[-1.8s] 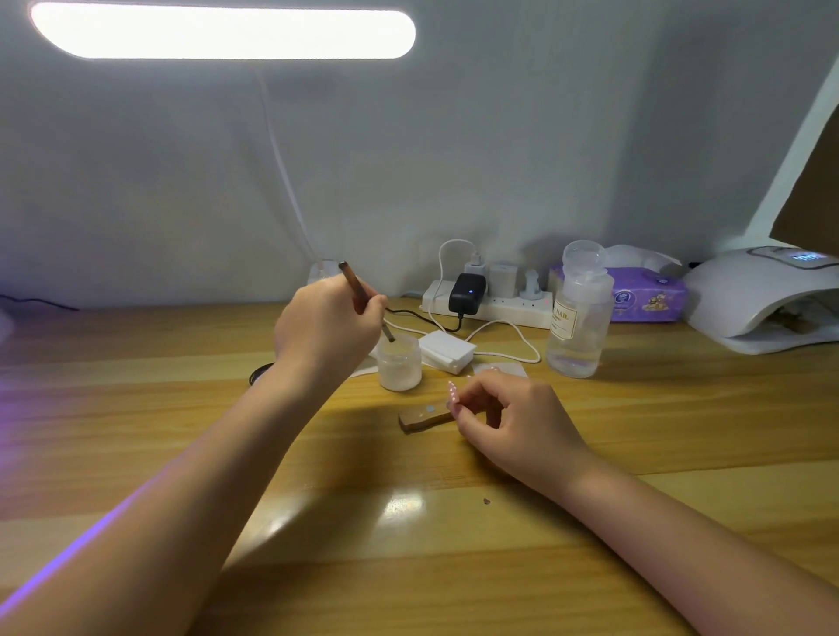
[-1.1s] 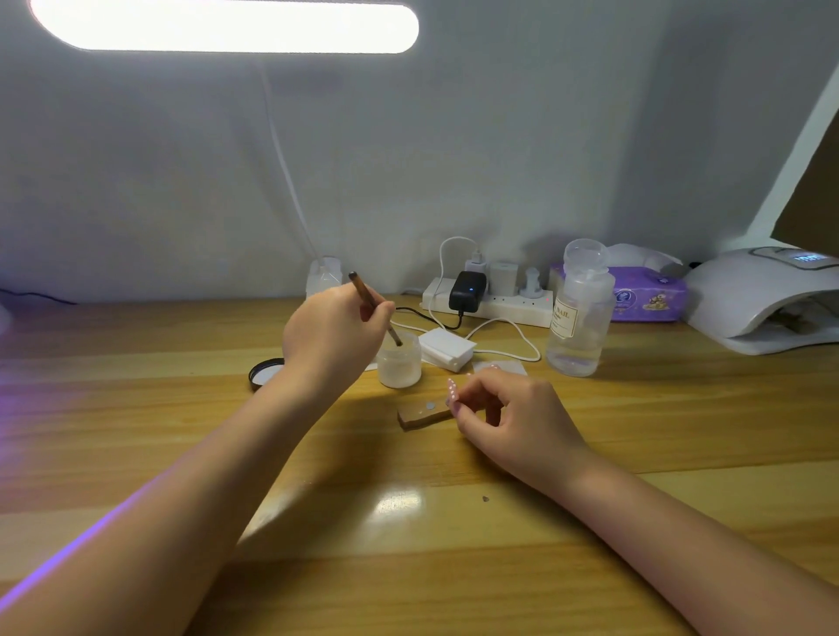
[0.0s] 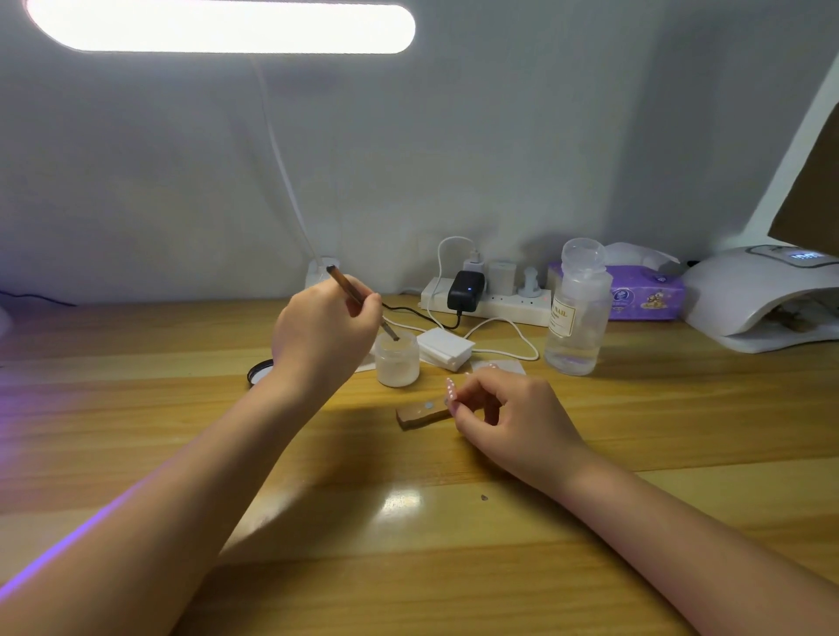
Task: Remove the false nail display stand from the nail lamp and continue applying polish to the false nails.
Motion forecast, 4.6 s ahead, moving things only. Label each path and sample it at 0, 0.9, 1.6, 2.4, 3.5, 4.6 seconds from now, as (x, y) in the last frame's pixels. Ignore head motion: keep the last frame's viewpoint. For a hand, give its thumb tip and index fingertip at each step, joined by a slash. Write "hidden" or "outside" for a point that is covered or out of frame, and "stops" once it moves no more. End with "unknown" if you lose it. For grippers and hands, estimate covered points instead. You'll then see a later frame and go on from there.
brown-handled nail brush: (363, 303) (349, 297) (357, 303) (350, 289) (393, 421) (393, 437)
left hand: (369, 288)/(374, 300) (357, 278)/(370, 302) (362, 291)/(373, 301) (358, 277)/(364, 289) (423, 405)/(430, 393) (422, 421)/(435, 407)

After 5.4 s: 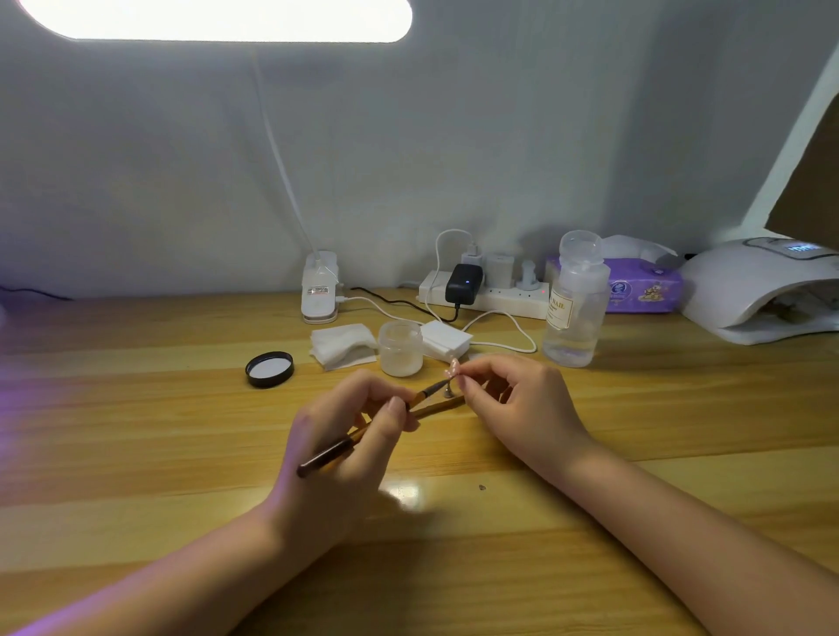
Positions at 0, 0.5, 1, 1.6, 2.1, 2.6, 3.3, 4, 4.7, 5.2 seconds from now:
brown-handled nail brush: (376, 424) (376, 426) (381, 423) (380, 421) (382, 422) (377, 406) (375, 408) (382, 409) (376, 422) (381, 416)
left hand: (401, 400)/(417, 397) (401, 400)/(417, 397) (407, 403)/(425, 398) (405, 398)/(421, 396) (404, 400)/(425, 395) (397, 386)/(414, 377) (397, 389)/(412, 379) (407, 395)/(422, 380) (402, 402)/(420, 395) (407, 402)/(426, 391)

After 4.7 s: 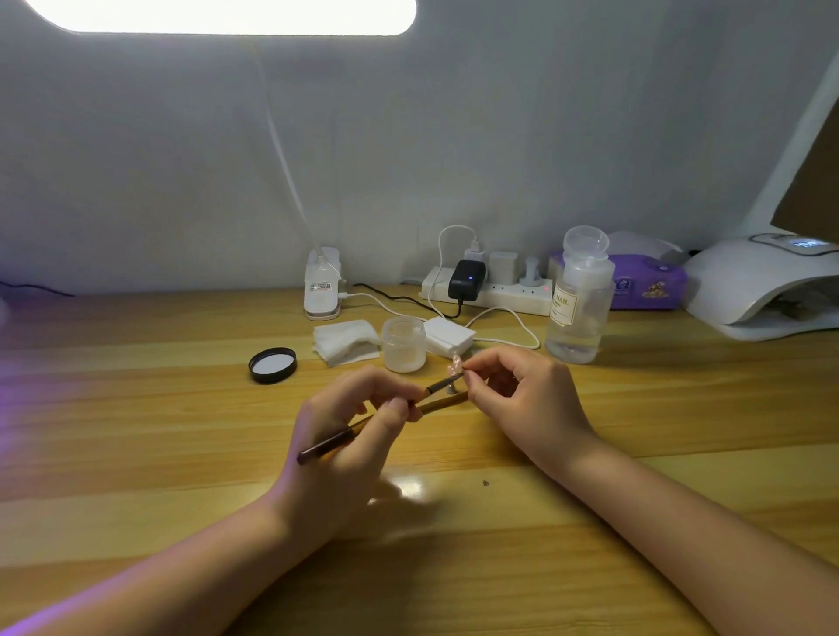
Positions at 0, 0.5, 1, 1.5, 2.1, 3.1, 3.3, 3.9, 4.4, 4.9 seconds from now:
brown-handled nail brush: (380, 417) (386, 411) (379, 396) (374, 403) (406, 399) (429, 417) (421, 411) (392, 394) (397, 407) (399, 409)
pink false nail on metal peg: (458, 362) (459, 364) (459, 365) (459, 364) (456, 371) (448, 400) (441, 394) (417, 383) hidden hidden
pink false nail on metal peg: hidden hidden hidden hidden hidden (495, 358) (498, 361) (492, 368) (483, 374) (472, 362)
left hand: (407, 398)/(425, 391) (411, 397)/(431, 387) (398, 378)/(417, 364) (400, 381)/(418, 372) (432, 418)/(439, 384) (446, 440)/(460, 392) (445, 428)/(446, 378) (427, 408)/(423, 372) (427, 400)/(439, 393) (418, 394)/(438, 372)
right hand: (467, 374)/(458, 368) (465, 375)/(456, 370) (463, 377)/(454, 373) (464, 376)/(457, 371) (456, 380)/(451, 379) (498, 354)/(507, 372) (511, 362)/(513, 361) (483, 366)/(490, 377) (479, 367)/(478, 381) (471, 366)/(465, 361)

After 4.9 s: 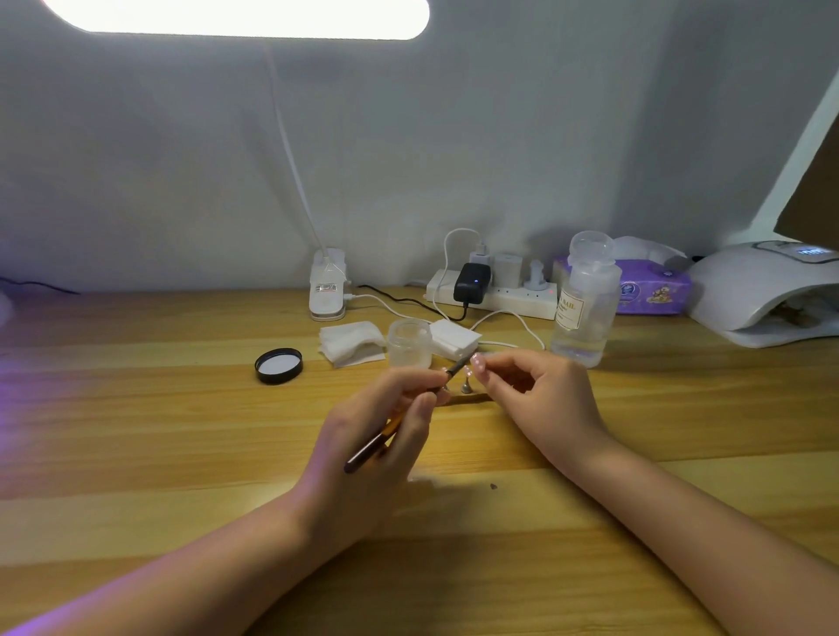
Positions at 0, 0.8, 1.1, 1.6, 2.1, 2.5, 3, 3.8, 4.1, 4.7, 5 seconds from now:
left hand: (429, 396)/(448, 375) (418, 397)/(446, 390) (425, 391)/(451, 374) (410, 383)/(439, 378) (413, 390)/(448, 384) (409, 388)/(439, 380) (413, 389)/(441, 378) (420, 394)/(449, 385) (425, 393)/(447, 373) (416, 387)/(445, 381) (412, 383)/(442, 373)
right hand: (477, 369)/(472, 364) (479, 374)/(470, 364) (476, 373)/(469, 367) (474, 371)/(470, 368) (480, 373)/(472, 365) (483, 363)/(488, 376) (482, 369)/(487, 379) (486, 368)/(479, 358) (482, 370)/(476, 359) stops

